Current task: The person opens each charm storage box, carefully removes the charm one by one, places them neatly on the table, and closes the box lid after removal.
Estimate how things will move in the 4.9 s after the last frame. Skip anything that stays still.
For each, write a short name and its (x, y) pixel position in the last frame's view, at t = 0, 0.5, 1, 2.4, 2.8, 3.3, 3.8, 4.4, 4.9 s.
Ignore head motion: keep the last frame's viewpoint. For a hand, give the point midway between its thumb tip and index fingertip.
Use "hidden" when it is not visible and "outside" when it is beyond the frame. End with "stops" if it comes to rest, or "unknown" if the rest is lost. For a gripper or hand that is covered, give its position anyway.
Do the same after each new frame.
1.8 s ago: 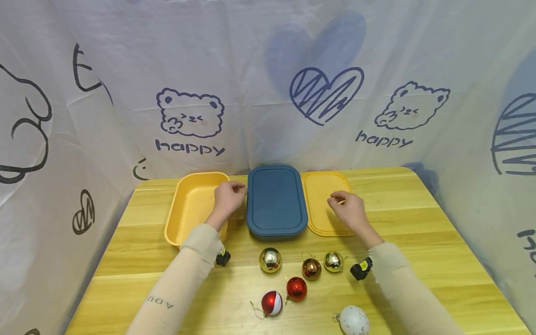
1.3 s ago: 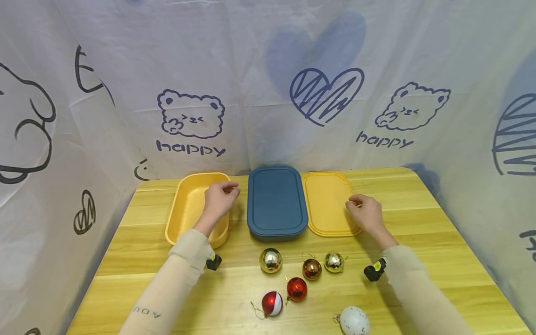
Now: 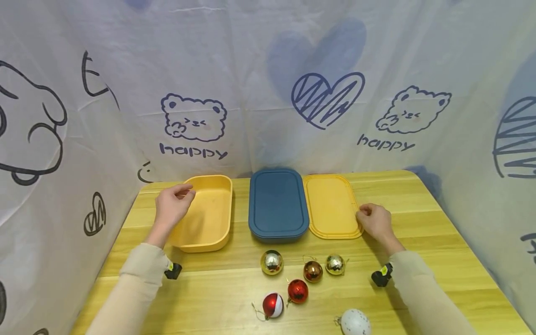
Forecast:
yellow plastic lid: (332, 206) (332, 206) (332, 206) (334, 206) (334, 203) (334, 201) (336, 197) (333, 189) (328, 182)
left hand: (195, 188) (182, 198) (180, 206) stops
right hand: (353, 207) (353, 209) (354, 208) (354, 203) (353, 196) (351, 188) (349, 182) (342, 174) (335, 167)

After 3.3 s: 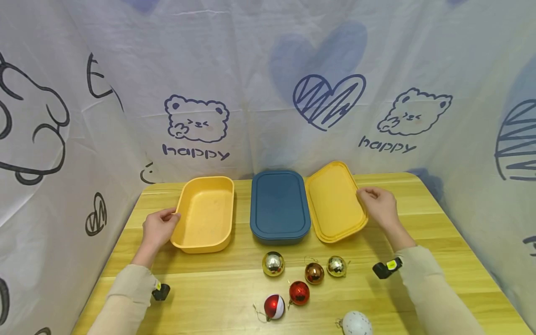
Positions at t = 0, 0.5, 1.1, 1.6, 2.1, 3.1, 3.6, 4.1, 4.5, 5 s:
yellow plastic lid: (336, 202) (338, 198) (335, 190) (329, 182) (315, 173) (269, 178) (253, 184) (241, 189) (238, 191) (236, 190)
left hand: (182, 209) (182, 209) (181, 208) (181, 208) (180, 208) (180, 208) (180, 208) (179, 208) (179, 208) (181, 198)
right hand: (353, 189) (350, 183) (343, 174) (336, 167) (322, 159) (273, 164) (257, 166) (244, 169) (240, 171) (236, 172)

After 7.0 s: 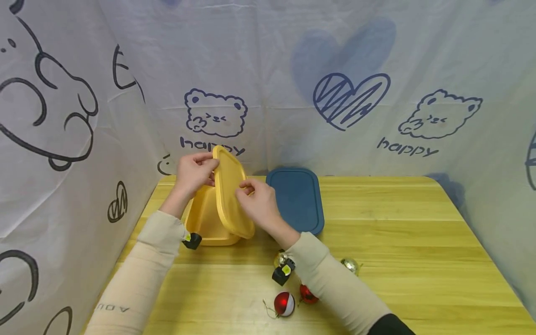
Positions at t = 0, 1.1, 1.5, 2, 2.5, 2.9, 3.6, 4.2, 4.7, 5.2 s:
yellow plastic lid: (232, 192) (221, 197) (218, 200) (217, 203) (217, 205) (218, 205) (217, 206) (217, 206) (217, 205) hidden
left hand: (220, 159) (200, 168) (197, 173) (197, 180) (197, 184) stops
right hand: (239, 187) (244, 201) (245, 203) (243, 204) (242, 205) (242, 205) (241, 206) (246, 210) (247, 208) unknown

